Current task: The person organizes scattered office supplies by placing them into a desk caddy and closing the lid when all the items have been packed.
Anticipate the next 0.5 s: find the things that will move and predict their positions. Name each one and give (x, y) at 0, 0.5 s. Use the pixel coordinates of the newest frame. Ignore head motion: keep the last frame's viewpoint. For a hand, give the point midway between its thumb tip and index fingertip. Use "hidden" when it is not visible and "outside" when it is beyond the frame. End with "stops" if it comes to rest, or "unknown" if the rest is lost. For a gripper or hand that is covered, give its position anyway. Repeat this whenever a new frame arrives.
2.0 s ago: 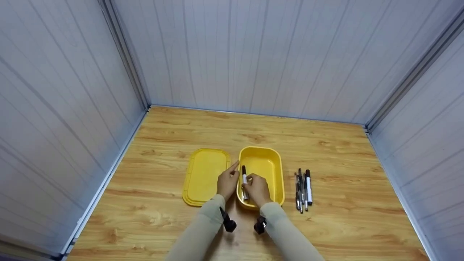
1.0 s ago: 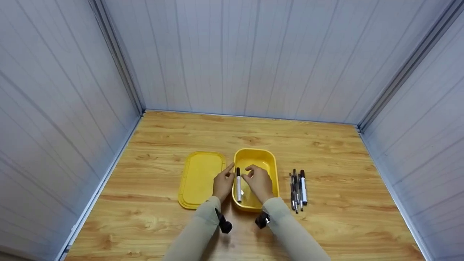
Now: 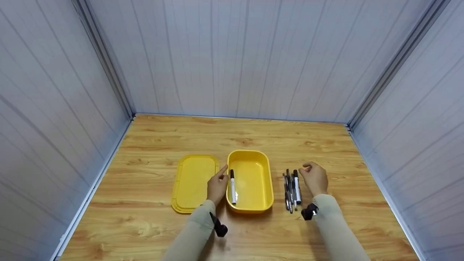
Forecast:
right hand: (298, 166) (297, 176)

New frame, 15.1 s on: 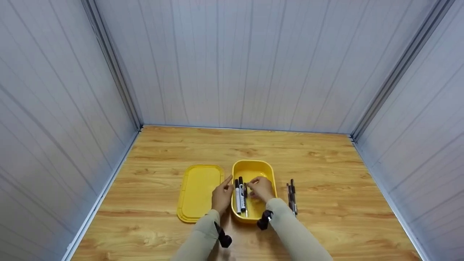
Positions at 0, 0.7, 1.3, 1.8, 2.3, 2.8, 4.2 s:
slim black pen: (294, 196) (294, 196) (294, 196) (295, 198) (295, 198) (296, 198) (293, 181)
right hand: (246, 182) (289, 176) (290, 188) (290, 190) (292, 189) (291, 189) (288, 172)

